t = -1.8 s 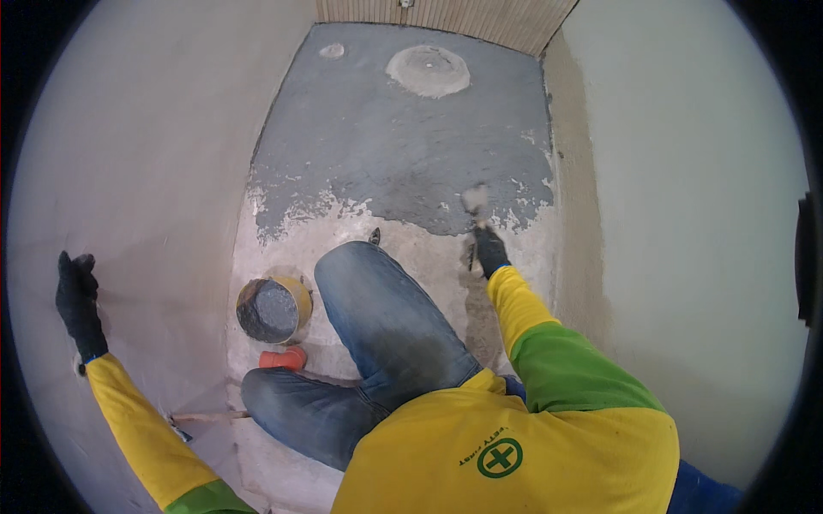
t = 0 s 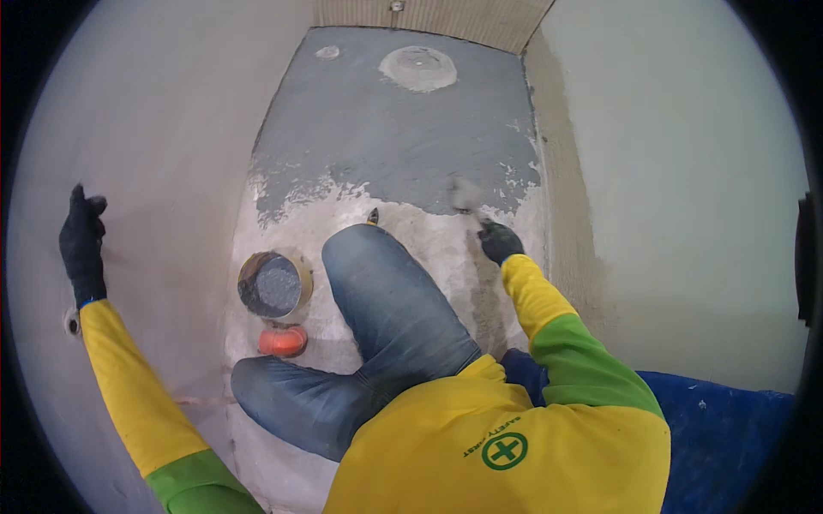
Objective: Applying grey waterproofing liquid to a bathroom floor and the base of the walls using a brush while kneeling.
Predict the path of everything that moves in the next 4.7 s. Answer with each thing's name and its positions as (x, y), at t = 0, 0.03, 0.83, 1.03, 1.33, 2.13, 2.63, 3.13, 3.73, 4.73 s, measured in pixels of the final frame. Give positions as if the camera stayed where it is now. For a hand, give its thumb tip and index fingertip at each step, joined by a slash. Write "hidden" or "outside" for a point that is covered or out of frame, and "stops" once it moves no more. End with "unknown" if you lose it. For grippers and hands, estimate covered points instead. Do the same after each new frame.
metal trowel with wooden handle: (476, 212) (462, 206) (545, 250) (510, 274) (508, 265) stops
yellow-handled paint brush: (373, 218) (373, 218) (373, 218) (373, 218) (373, 218) (429, 134) (316, 179) (408, 97) (395, 100) (516, 122)
left hand: (81, 191)/(94, 195) (80, 195)/(93, 198) (84, 187)/(101, 195) (75, 203)/(94, 211) (80, 195)/(98, 207) (66, 224)/(83, 230) (67, 228)/(83, 236) (69, 217)/(88, 224) (60, 232)/(80, 238) (55, 243)/(73, 245)
right hand: (492, 230)/(495, 220) (481, 227)/(483, 216) (511, 286)/(517, 272) (499, 303)/(506, 294) (406, 238)/(417, 241) (434, 123)/(442, 125) (317, 194)/(316, 189) (397, 107)/(397, 104) (379, 105)/(383, 108) (506, 125)/(511, 128)

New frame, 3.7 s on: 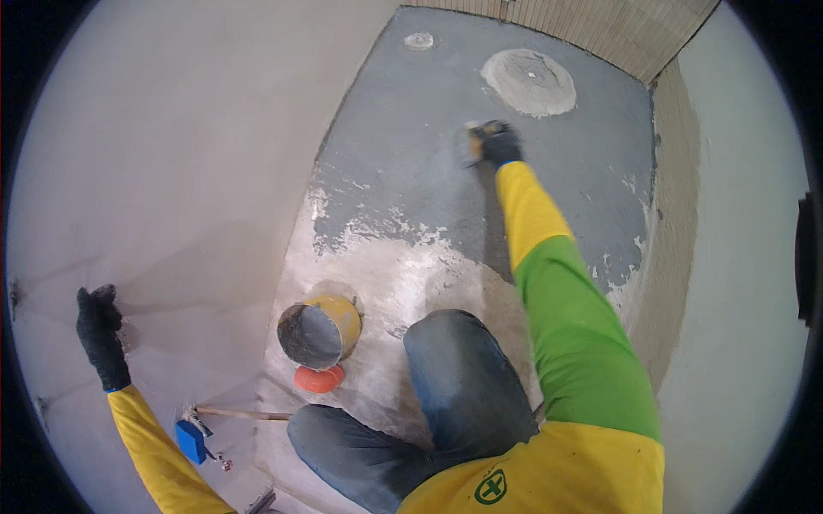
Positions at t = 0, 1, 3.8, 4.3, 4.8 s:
yellow-handled paint brush: (475, 143) (615, 193) (613, 262) (499, 260) (546, 251)
right hand: (455, 138)/(461, 140) (603, 191)/(608, 193) (620, 244)/(623, 252) (505, 261)/(506, 259) (538, 257)/(541, 249)

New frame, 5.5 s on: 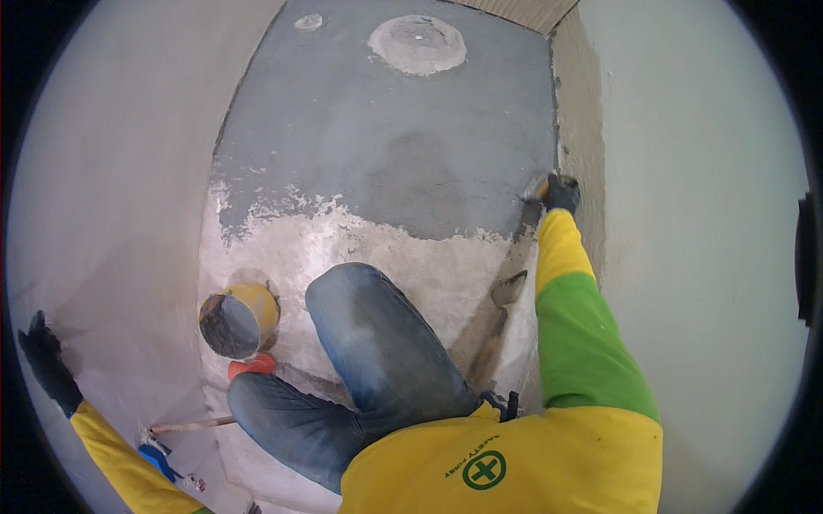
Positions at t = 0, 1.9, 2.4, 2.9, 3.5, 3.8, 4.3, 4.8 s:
yellow-handled paint brush: (540, 190) (550, 263) (524, 104) (333, 211) (521, 218) (380, 190) (452, 229) (434, 190)
right hand: (553, 172)/(564, 181) (554, 245)/(559, 248) (521, 89)/(527, 87) (335, 205)/(339, 200) (530, 204)/(536, 204) (371, 198)/(376, 190) (460, 226)/(464, 219) (440, 171)/(449, 172)

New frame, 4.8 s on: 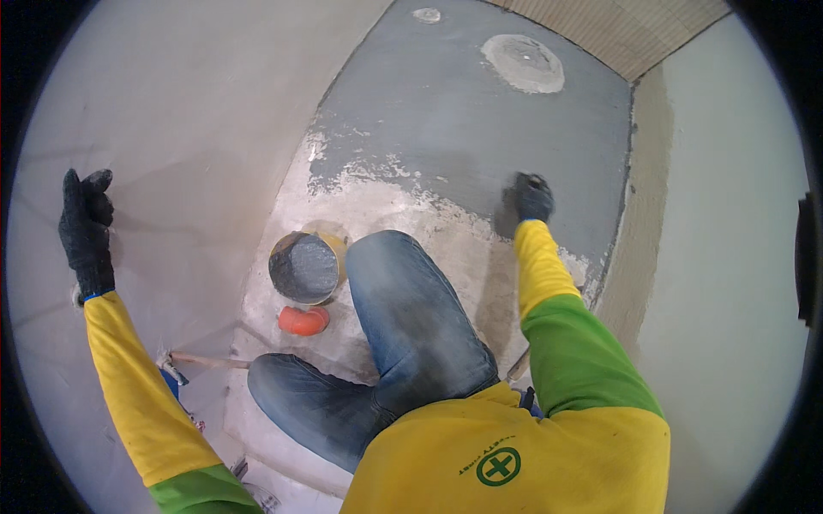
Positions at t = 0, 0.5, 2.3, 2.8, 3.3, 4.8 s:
yellow-handled paint brush: (517, 194) (442, 171) (613, 240) (606, 232) (456, 227) (485, 92)
right hand: (527, 178)/(532, 182) (452, 172)/(457, 169) (610, 231)/(615, 232) (613, 218)/(613, 224) (459, 224)/(463, 222) (482, 86)/(491, 89)

